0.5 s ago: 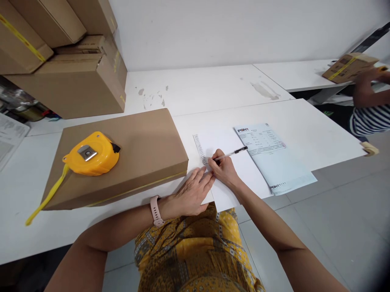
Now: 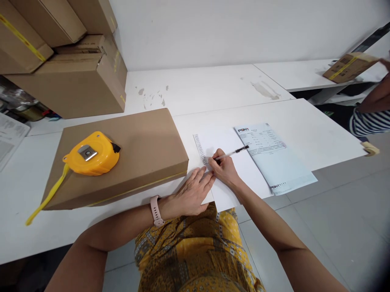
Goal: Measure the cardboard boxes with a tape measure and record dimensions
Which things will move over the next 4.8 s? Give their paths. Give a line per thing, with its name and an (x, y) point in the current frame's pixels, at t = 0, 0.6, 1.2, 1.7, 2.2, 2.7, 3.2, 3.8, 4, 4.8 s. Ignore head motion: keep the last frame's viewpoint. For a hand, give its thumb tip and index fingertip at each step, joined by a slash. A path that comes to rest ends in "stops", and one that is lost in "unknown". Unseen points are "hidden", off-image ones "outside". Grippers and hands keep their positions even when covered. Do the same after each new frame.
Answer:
yellow tape measure: (93, 154) (93, 154) (93, 154) (93, 154) (93, 154) (99, 149) (148, 245) outside outside (8, 175)
black and clear pen: (230, 154) (230, 154) (230, 153) (229, 153) (213, 165) (205, 172) stops
left hand: (210, 203)/(215, 177) (211, 203)/(215, 177) (210, 203)/(215, 177) (210, 203)/(215, 177) (195, 199)/(202, 184) (122, 164)/(99, 136) outside/(156, 217) outside/(17, 163) outside/(30, 161) outside/(46, 150)
right hand: (209, 159)/(214, 162) (210, 159)/(215, 162) (211, 158)/(215, 161) (211, 158)/(216, 161) (220, 154)/(209, 148) (221, 150)/(215, 143) (183, 249)/(180, 240) (178, 116)/(186, 134) (166, 123)/(178, 137) (158, 129)/(173, 142)

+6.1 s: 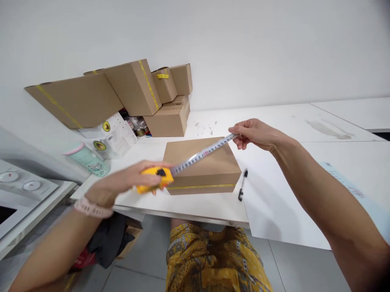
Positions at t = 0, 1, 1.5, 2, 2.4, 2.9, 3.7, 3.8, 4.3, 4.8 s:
yellow tape measure: (155, 178) (214, 214) (211, 222) (210, 218) (159, 210) (155, 188) (205, 218) (206, 219) (205, 219) (201, 237)
cardboard box with yellow tape: (202, 165) (202, 165) (202, 165) (202, 165) (202, 165) (199, 156) (199, 149) (199, 150) (198, 150) (198, 155)
left hand: (165, 181)/(176, 171) (205, 193)/(209, 189) (204, 203)/(212, 198) (201, 200)/(212, 198) (157, 203)/(158, 195) (157, 181)/(158, 170) (208, 207)/(208, 198) (209, 209)/(209, 199) (207, 211)/(209, 200) (198, 232)/(202, 210)
right hand: (223, 134)/(236, 141) (197, 132)/(198, 136) (200, 138)/(203, 142) (198, 130)/(202, 136) (242, 149)/(232, 148) (220, 130)/(222, 135) (214, 131)/(202, 122) (214, 131)/(201, 124) (214, 132)/(202, 126) (209, 138)/(210, 130)

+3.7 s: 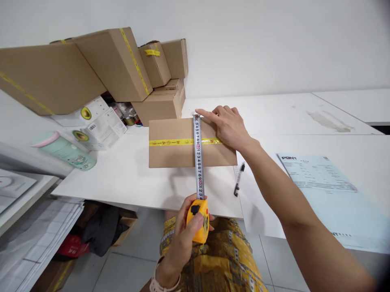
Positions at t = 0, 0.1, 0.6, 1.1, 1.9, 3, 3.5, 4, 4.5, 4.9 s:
yellow tape measure: (198, 221) (199, 221) (198, 221) (193, 242) (202, 270) (179, 143) (173, 145) stops
black and clear pen: (239, 179) (239, 179) (239, 179) (239, 179) (239, 179) (242, 182) (289, 185) (268, 171) (270, 177) (267, 178)
cardboard box with yellow tape: (193, 143) (192, 144) (192, 144) (191, 148) (185, 155) stops
left hand: (201, 210)/(202, 198) (203, 212)/(203, 199) (200, 214)/(203, 199) (189, 240)/(195, 212) (203, 288)/(206, 243) (190, 149)/(182, 129) (239, 215)/(250, 206) (238, 219)/(248, 196) stops
right hand: (210, 122)/(197, 110) (210, 121)/(196, 113) (211, 123)/(197, 116) (204, 130)/(206, 120) (299, 183)/(291, 171) (241, 172)/(240, 166) (270, 168)/(265, 172) (244, 171)/(243, 175) (244, 175)/(248, 180) (242, 176)/(246, 181)

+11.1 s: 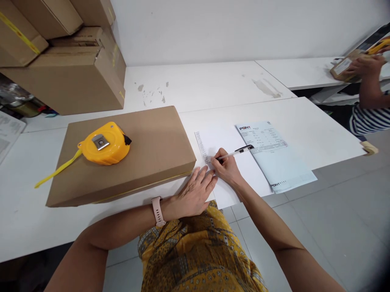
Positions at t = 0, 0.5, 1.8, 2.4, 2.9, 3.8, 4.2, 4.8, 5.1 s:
yellow tape measure: (105, 144) (105, 144) (121, 164) (35, 154) (40, 163) outside outside stops
black and clear pen: (233, 152) (221, 163) (205, 175) stops
left hand: (211, 200)/(217, 177) (214, 201)/(217, 185) (87, 175)/(117, 150) (8, 145)/(43, 143) (4, 158)/(34, 155) outside outside stops
right hand: (211, 158)/(216, 162) (220, 152)/(213, 148) (174, 136)/(176, 162) (177, 125)/(190, 140) (174, 126)/(185, 138) (163, 131)/(155, 132) (161, 131)/(156, 134) (162, 132)/(157, 133) (162, 132)/(157, 130)

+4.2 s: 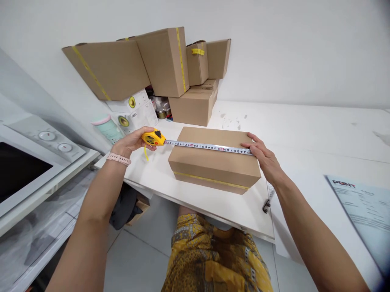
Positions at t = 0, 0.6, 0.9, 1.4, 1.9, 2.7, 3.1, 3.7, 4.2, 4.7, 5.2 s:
yellow tape measure: (154, 138) (154, 137) (154, 137) (145, 152) (199, 239) (229, 235) (229, 232) (192, 230) (159, 188) (156, 194) (218, 252)
cardboard box with yellow tape: (214, 159) (214, 159) (214, 159) (214, 159) (214, 159) (214, 159) (214, 159) (214, 159) (211, 158) (223, 158) (225, 155)
left hand: (156, 130)/(161, 134) (157, 129)/(161, 134) (157, 129)/(161, 134) (151, 156)/(162, 148) (202, 235)/(213, 214) (229, 215)/(253, 221) (234, 217)/(257, 225) (194, 225)/(208, 207) (163, 190)/(164, 175) (173, 203)/(172, 175) (232, 262)/(234, 231)
right hand: (250, 145)/(240, 147) (250, 146)/(241, 146) (250, 146)/(242, 144) (249, 146)/(257, 160) (241, 120)/(247, 130) (226, 127)/(237, 134) (226, 127)/(237, 134) (254, 112)/(240, 124) (264, 165)/(255, 148) (265, 133)/(262, 135) (268, 132)/(253, 116)

